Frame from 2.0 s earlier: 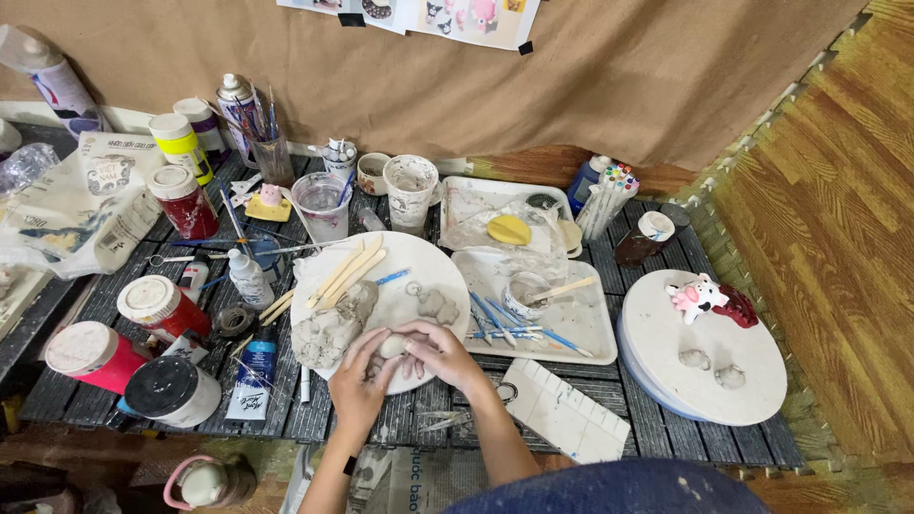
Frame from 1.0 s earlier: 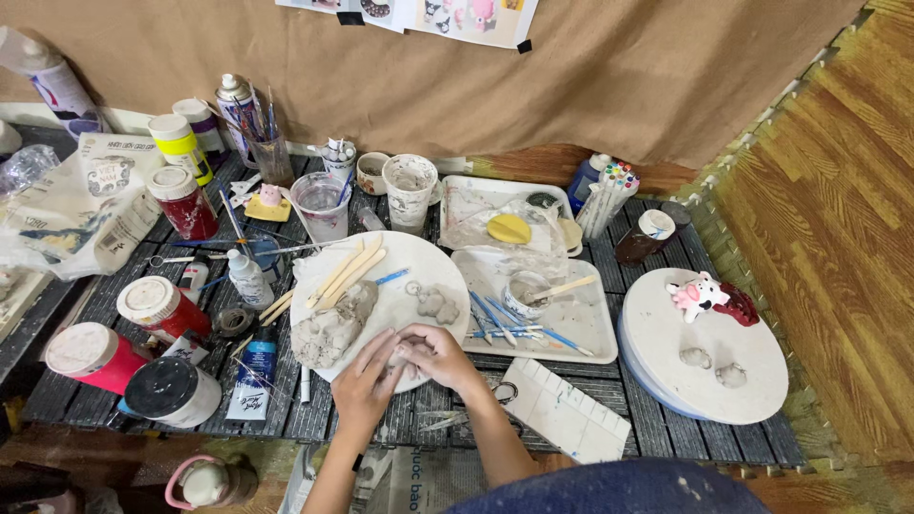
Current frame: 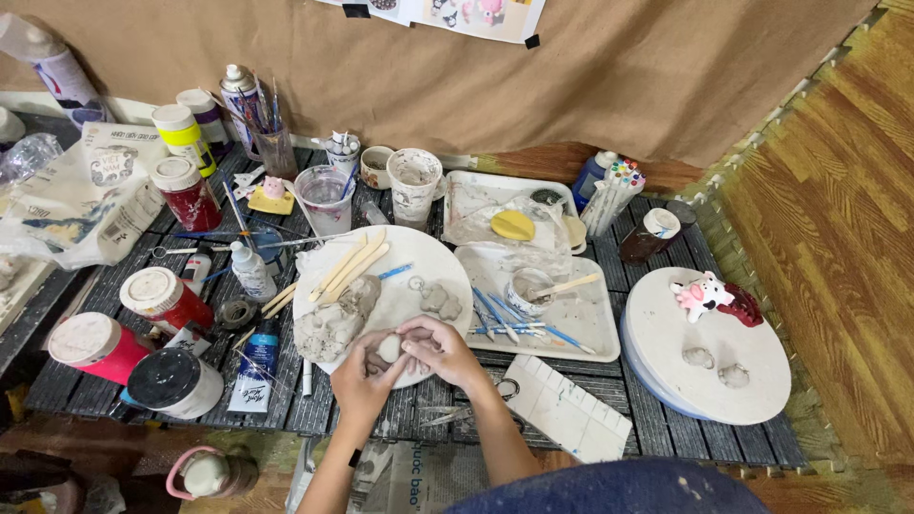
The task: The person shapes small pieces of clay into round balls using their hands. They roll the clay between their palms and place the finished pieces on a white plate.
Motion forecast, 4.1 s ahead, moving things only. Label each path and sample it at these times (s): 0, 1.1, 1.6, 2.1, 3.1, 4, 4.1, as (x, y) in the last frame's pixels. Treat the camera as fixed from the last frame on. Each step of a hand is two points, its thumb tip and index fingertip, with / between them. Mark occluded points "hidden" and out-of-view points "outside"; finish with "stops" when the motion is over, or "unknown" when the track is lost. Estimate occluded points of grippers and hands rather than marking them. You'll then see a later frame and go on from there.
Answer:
left hand: (406, 354)/(383, 332) (401, 354)/(382, 323) (402, 349)/(379, 324) (403, 354)/(376, 325) (399, 360)/(358, 320) stops
right hand: (407, 346)/(400, 335) (398, 349)/(392, 327) (420, 318)/(394, 328) (398, 339)/(392, 333) (410, 331)/(404, 325) (393, 357)/(394, 328) (397, 345)/(392, 330)

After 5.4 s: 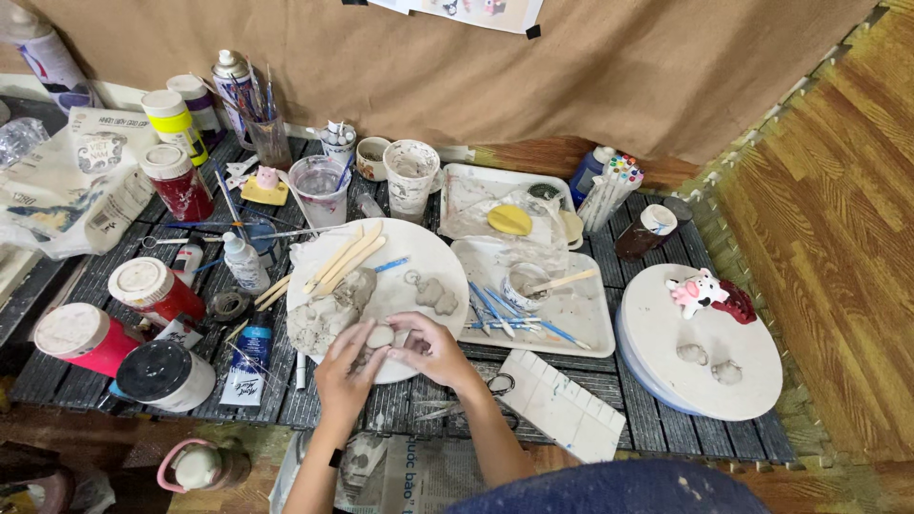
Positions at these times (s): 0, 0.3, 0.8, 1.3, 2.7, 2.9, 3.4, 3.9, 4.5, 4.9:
small gray clay ball: (380, 336) (383, 339) (377, 335) (379, 338) (391, 321) (393, 314) (397, 317) (405, 316) stops
left hand: (385, 350)/(371, 320) (388, 352)/(376, 326) (386, 345)/(355, 315) (391, 346)/(368, 317) (401, 334)/(388, 306) (402, 326)/(389, 300) (406, 327)/(389, 303) (405, 333)/(368, 284) (403, 331)/(366, 286) (406, 333)/(380, 290)
right hand: (393, 354)/(390, 322) (394, 347)/(388, 324) (398, 342)/(392, 330) (394, 342)/(385, 325) (417, 323)/(400, 310) (416, 322)/(405, 302) stops

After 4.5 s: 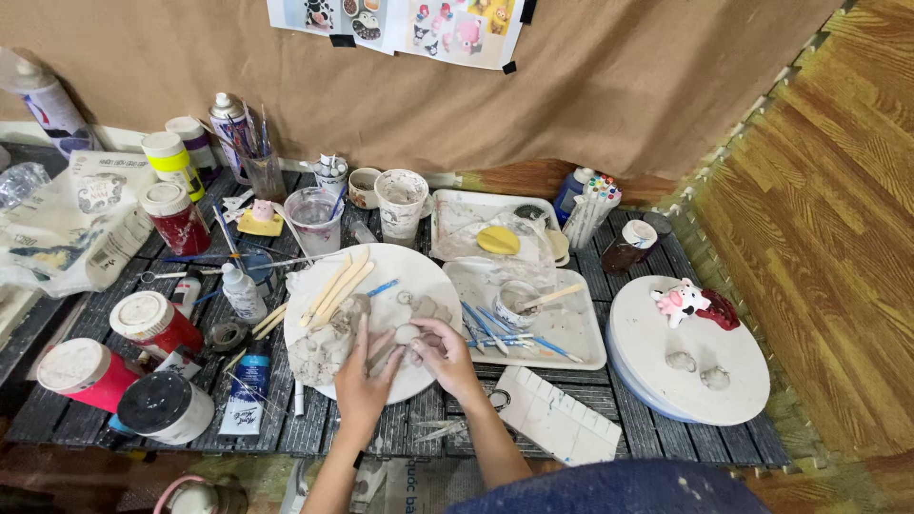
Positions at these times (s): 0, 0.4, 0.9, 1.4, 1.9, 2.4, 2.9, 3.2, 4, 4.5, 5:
small gray clay ball: (407, 334) (406, 339) (407, 341) (406, 343) (404, 347) (398, 354) (399, 356) (397, 349) (382, 355) (398, 352) (401, 348)
left hand: (401, 354)/(364, 311) (404, 355)/(378, 314) (401, 356)/(385, 321) (405, 360)/(384, 320) (405, 366)/(395, 330) (403, 373)/(397, 334) (410, 372)/(400, 332) (404, 367)/(393, 335) (401, 361)/(382, 340) (399, 368)/(387, 340) (403, 366)/(390, 338)
right hand: (414, 344)/(411, 322) (412, 348)/(408, 323) (408, 351)/(407, 327) (408, 356)/(408, 331) (406, 360)/(405, 333) (398, 371)/(399, 345) (412, 345)/(402, 343) (416, 346)/(408, 329) (398, 372)/(393, 342) (399, 368)/(397, 338) (398, 363)/(401, 338)

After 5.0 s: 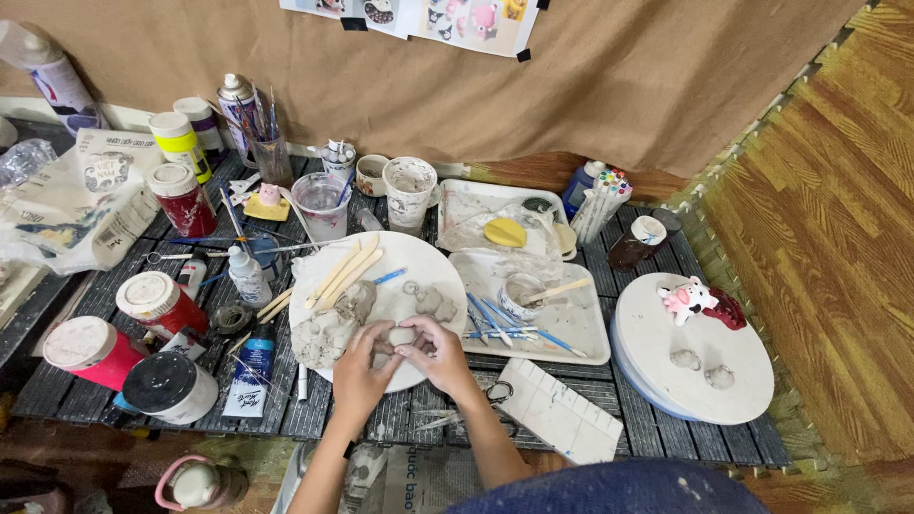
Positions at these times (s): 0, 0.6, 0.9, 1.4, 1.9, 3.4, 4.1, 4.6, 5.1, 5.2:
small gray clay ball: (401, 336) (405, 335) (400, 338) (392, 339) (400, 341) hidden (389, 360) (393, 353) (405, 363) (404, 366)
left hand: (403, 354)/(390, 325) (405, 357)/(391, 319) (400, 352)/(390, 324) (401, 356)/(384, 326) (406, 363)/(388, 331) (422, 319)/(423, 284) (398, 376)/(370, 330) (396, 372)/(382, 336) (407, 384)/(390, 350) (402, 381)/(379, 347)
right hand: (398, 351)/(402, 326) (407, 340)/(408, 325) (397, 347)/(399, 325) (402, 350)/(397, 325) (410, 332)/(400, 328) (444, 379)/(428, 368) (438, 378)/(427, 367) (432, 377)/(428, 361) (419, 376)/(417, 347) (417, 377)/(414, 349)

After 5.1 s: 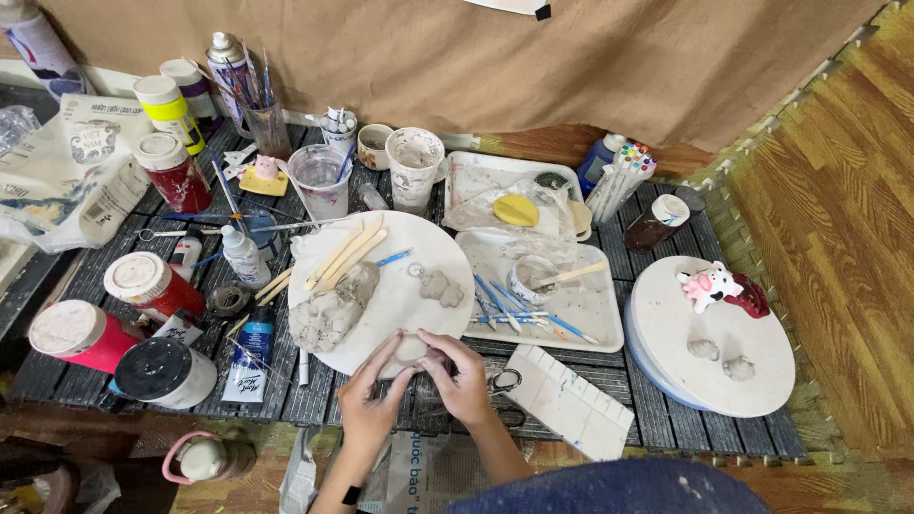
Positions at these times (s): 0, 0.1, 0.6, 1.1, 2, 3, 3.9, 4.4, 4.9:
small gray clay ball: (410, 348) (409, 351) (414, 356) (405, 351) (407, 356) (401, 356) (391, 358) (397, 367) (405, 377)
left hand: (411, 371)/(394, 336) (406, 366)/(383, 332) (418, 372)/(409, 337) (405, 381)/(371, 337) (406, 373)/(358, 328) (397, 356)/(395, 328) (381, 360)/(374, 330) (399, 390)/(388, 344) (407, 398)/(397, 359)
right hand: (424, 361)/(422, 332) (422, 363)/(420, 334) (425, 360)/(423, 338) (398, 292)/(388, 271) (407, 285)/(412, 252) (421, 365)/(433, 327) (407, 375)/(412, 344) (406, 380)/(413, 356) (423, 393)/(424, 352)

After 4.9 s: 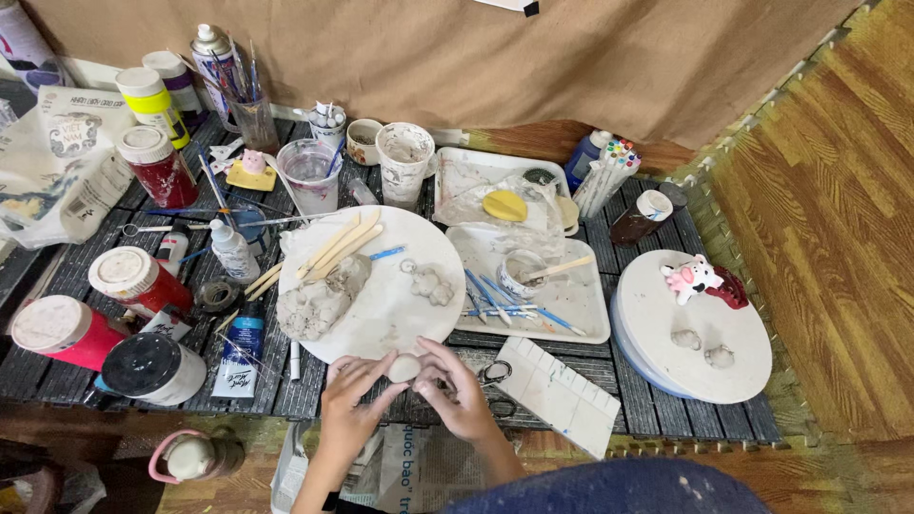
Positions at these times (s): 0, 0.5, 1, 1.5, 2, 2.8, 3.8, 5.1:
small gray clay ball: (403, 368) (410, 374) (411, 376) (411, 377) (408, 374) (410, 371) (393, 346) hidden
left hand: (404, 389)/(394, 350) (417, 389)/(399, 340) (415, 394)/(404, 348) (418, 393)/(398, 341) (422, 386)/(403, 342) (421, 384)/(411, 342) (406, 358)/(385, 313) (388, 303)/(392, 275)
right hand: (420, 384)/(421, 344) (421, 377)/(411, 360) (412, 385)/(407, 363) (445, 361)/(408, 366) (440, 359)/(411, 352) (424, 372)/(407, 358) (447, 349)/(431, 336) (432, 375)/(423, 349)

